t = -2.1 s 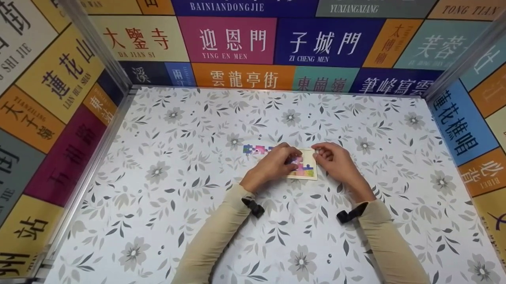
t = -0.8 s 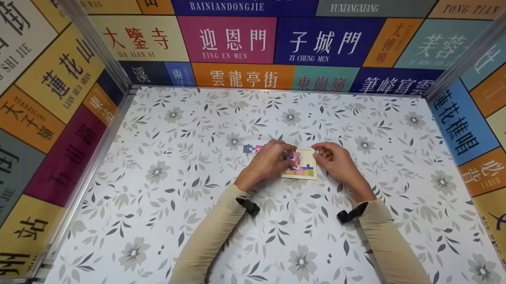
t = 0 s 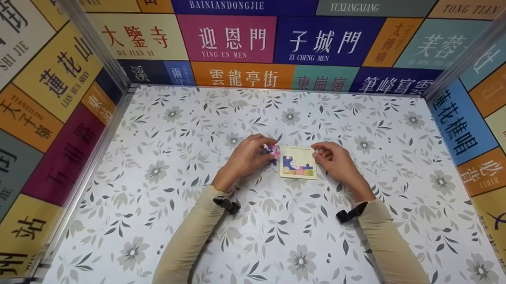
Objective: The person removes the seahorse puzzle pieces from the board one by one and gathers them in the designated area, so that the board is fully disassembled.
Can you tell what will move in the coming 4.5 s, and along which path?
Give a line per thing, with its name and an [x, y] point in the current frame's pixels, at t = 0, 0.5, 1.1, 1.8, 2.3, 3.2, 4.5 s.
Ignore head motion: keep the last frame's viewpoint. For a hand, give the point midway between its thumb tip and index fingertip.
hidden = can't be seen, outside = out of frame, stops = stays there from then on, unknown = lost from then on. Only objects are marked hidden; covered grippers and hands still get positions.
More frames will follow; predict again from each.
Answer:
pink seahorse center puzzle piece: [274, 151] [263, 156] [259, 159] [259, 161] [260, 161] hidden hidden
left hand: [280, 146] [266, 150] [262, 154] [263, 158] [263, 159] [284, 155] [294, 159]

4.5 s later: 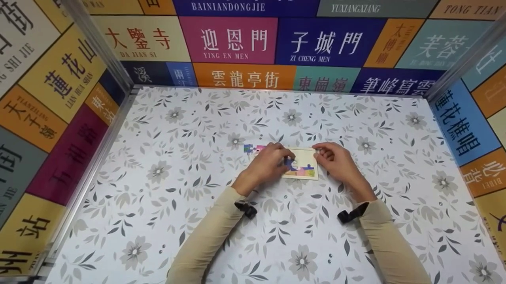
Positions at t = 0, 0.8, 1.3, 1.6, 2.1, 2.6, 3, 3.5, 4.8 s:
dark blue edge puzzle piece: [289, 163] [288, 162] [288, 161] [285, 159] [272, 155] [261, 158] [247, 159] [246, 159] hidden
left hand: [296, 159] [297, 159] [297, 159] [294, 156] [280, 152] [264, 155] [254, 157] [252, 158] [272, 156]

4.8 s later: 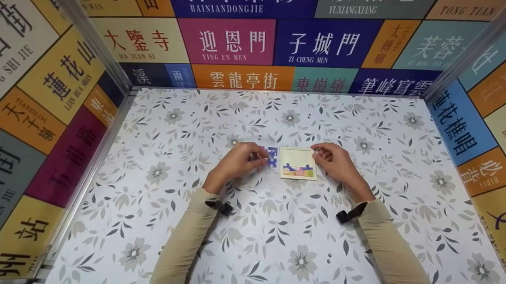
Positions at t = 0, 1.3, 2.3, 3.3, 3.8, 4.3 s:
yellow-green and blue corner puzzle piece: [308, 171] [309, 171] [307, 168] [280, 162] [272, 165] [271, 174]
left hand: [271, 156] [314, 168] [313, 166] [287, 158] [277, 162] [277, 172]

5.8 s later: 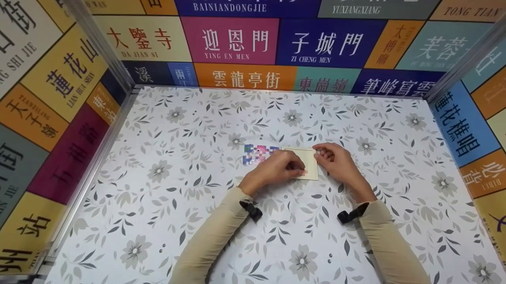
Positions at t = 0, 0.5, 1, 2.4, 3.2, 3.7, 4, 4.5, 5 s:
pink and orange edge puzzle piece: [301, 172] [301, 171] [300, 169] [301, 169] [286, 158] [275, 162] [264, 166] [260, 169] [260, 172]
left hand: [309, 168] [311, 169] [311, 168] [311, 165] [300, 157] [283, 159] [273, 163] [267, 165] [266, 168]

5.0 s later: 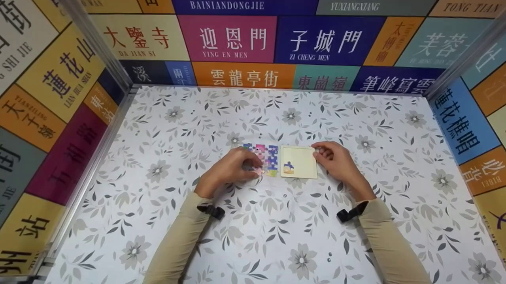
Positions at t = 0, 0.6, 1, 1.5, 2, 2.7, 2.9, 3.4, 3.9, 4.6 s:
orange and blue corner puzzle piece: [289, 168] [289, 168] [289, 168] [288, 167] [288, 168] [289, 168] [289, 167] [286, 165] [268, 159] [258, 164]
left hand: [265, 167] [272, 165] [289, 164] [297, 163] [296, 164] [294, 163] [294, 162] [294, 161] [276, 155] [264, 158]

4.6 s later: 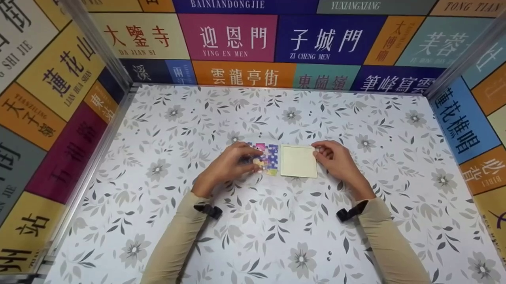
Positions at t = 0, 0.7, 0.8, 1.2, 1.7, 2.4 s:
orange and blue corner puzzle piece: [259, 163] [247, 169] stops
left hand: [264, 157] [253, 164] stops

